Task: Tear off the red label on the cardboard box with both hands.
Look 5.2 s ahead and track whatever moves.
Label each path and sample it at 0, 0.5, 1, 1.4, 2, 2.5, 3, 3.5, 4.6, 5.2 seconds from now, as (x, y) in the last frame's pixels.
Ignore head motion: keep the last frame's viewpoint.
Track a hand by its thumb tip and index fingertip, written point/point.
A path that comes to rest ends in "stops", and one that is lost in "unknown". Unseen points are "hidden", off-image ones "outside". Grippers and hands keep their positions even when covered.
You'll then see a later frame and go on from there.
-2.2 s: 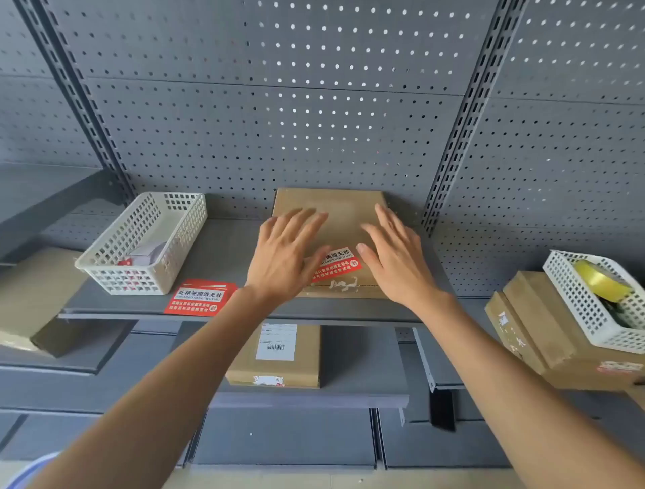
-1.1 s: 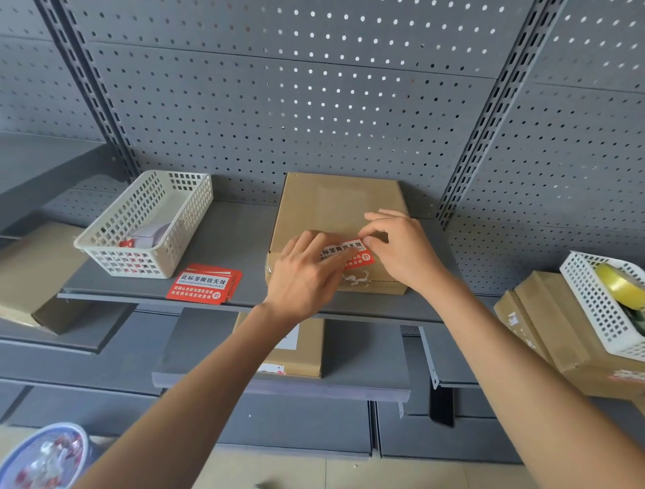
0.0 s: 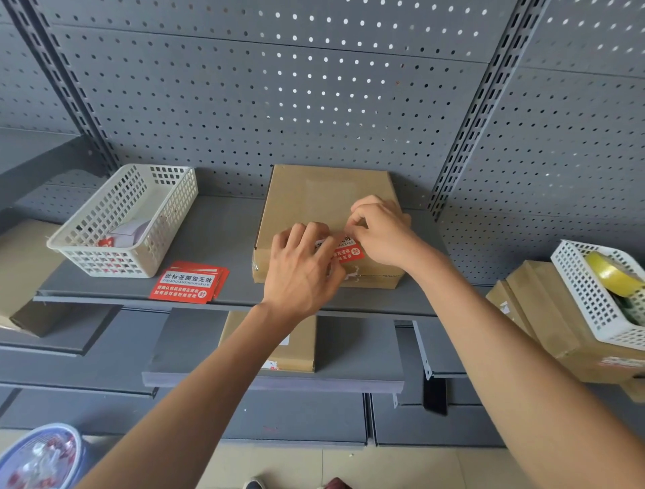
left hand: (333, 258)/(327, 244) (334, 258)/(328, 244) (342, 225)/(342, 223) (340, 222)/(341, 229) (345, 226)/(341, 227) (343, 225)/(338, 230) (344, 226)/(338, 229) (354, 244)/(342, 234) (338, 237)/(337, 234) (319, 246)/(313, 245)
right hand: (347, 225)/(346, 237) (354, 225)/(348, 236) (355, 223)/(347, 231) (353, 217)/(351, 219) (347, 229)/(349, 240) (349, 238)/(355, 240) (349, 239)/(357, 252) (349, 239)/(355, 253) (344, 240)/(351, 244) (345, 238)/(354, 244)

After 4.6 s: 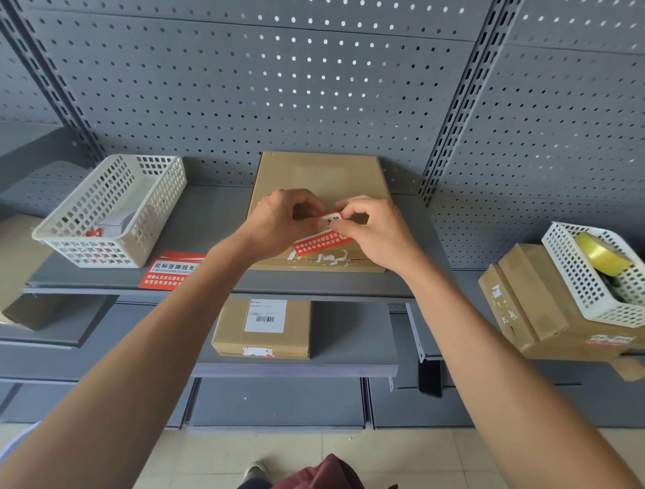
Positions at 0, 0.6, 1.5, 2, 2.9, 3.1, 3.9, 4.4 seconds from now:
left hand: (325, 221)/(325, 218) (307, 231)/(301, 230) (303, 236)/(298, 229) (299, 243)/(293, 246) (301, 249)/(301, 246) (304, 249)/(303, 247) stops
right hand: (332, 225)/(339, 229) (333, 222)/(341, 229) (326, 221)/(329, 216) stops

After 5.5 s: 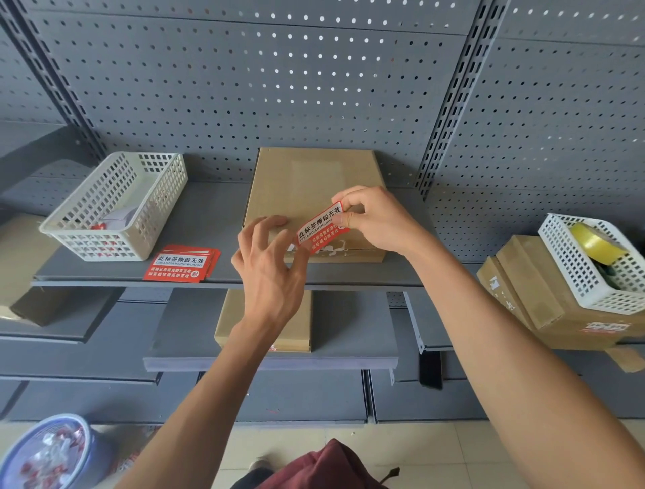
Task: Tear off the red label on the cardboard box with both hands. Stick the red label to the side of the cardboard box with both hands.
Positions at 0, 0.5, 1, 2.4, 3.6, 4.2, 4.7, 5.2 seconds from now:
red and white label: (324, 228) (323, 228) (326, 231) (324, 257) (317, 168) (321, 163) stops
flat brown cardboard box: (315, 203) (315, 203) (315, 203) (322, 200) (317, 158) (325, 160) stops
left hand: (309, 243)/(302, 234) (308, 244)/(303, 235) (309, 243)/(302, 237) (305, 252)/(301, 247) (294, 163)/(296, 173) (291, 149)/(295, 169) (292, 149)/(298, 175) (294, 152)/(298, 177)
right hand: (332, 218)/(335, 221) (334, 219)/(338, 219) (336, 220)/(342, 227) (346, 256)/(345, 256) (341, 162)/(340, 169) (350, 147)/(350, 164) (351, 146)/(354, 169) (351, 147)/(357, 172)

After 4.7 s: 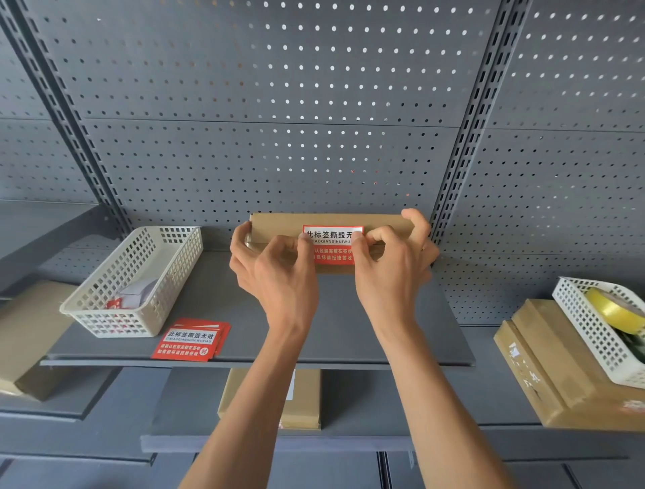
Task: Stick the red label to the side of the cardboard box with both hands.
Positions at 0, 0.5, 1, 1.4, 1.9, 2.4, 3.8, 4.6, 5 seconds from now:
red and white label: (334, 246) (333, 247) (335, 250) (336, 248) (335, 231) (336, 232) stops
left hand: (304, 234)/(309, 258) (305, 236)/(309, 260) (308, 238)/(306, 263) (306, 239)/(284, 250) (320, 210)/(283, 226) (320, 208)/(285, 224) (327, 229)/(283, 226) (334, 239)/(283, 228) (321, 242)/(283, 227)
right hand: (360, 231)/(363, 252) (359, 231)/(366, 254) (362, 236)/(381, 243) (376, 241)/(385, 230) (340, 207)/(369, 201) (343, 205)/(368, 202) (353, 220)/(370, 198) (340, 232)/(363, 200) (352, 233)/(365, 197)

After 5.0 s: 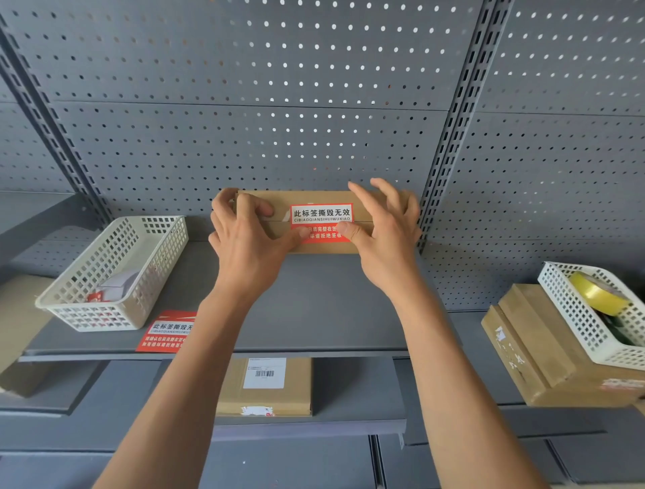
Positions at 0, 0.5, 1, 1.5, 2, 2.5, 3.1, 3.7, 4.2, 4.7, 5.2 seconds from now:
left hand: (307, 230)/(267, 214) (314, 229)/(268, 215) (314, 244)/(266, 218) (295, 242)/(271, 218) (301, 241)/(268, 214) (317, 216)/(270, 214) (300, 212)/(269, 214) (295, 196)/(271, 217) (305, 197)/(269, 216) (289, 200)/(268, 216) (298, 234)/(268, 217)
right hand: (339, 220)/(352, 183) (334, 222)/(347, 189) (340, 238)/(348, 190) (360, 241)/(351, 189) (347, 238)/(349, 187) (333, 212)/(347, 188) (346, 208)/(350, 187) (350, 199)/(350, 190) (338, 195)/(348, 198) (353, 198)/(350, 188) (346, 230)/(354, 183)

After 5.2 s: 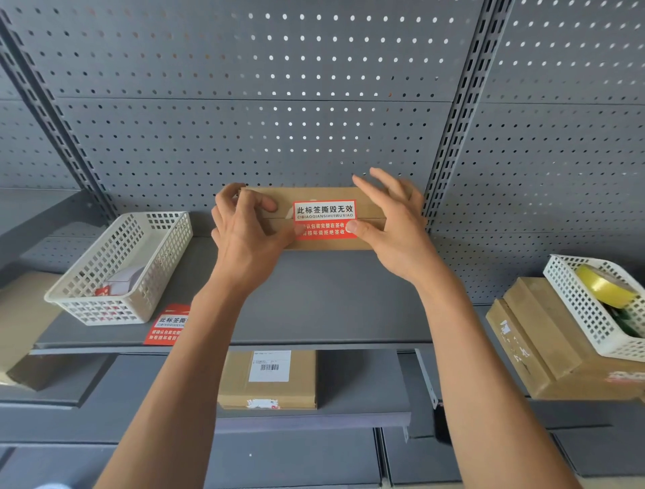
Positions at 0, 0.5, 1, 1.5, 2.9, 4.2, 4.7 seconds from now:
red and white label: (326, 220) (325, 221) (325, 221) (325, 222) (326, 224) (311, 305) (311, 305)
flat brown cardboard box: (324, 219) (323, 220) (323, 220) (324, 220) (325, 221) (310, 257) (310, 257)
left hand: (301, 227)/(271, 210) (318, 244)/(272, 209) (312, 239)/(271, 209) (303, 225)/(273, 214) (290, 220)/(272, 212) (278, 315)/(265, 288) (279, 321)/(266, 296)
right hand: (349, 222)/(357, 176) (329, 236)/(353, 176) (337, 231)/(353, 176) (360, 219)/(355, 180) (363, 205)/(349, 182) (371, 293)/(345, 263) (378, 309)/(342, 269)

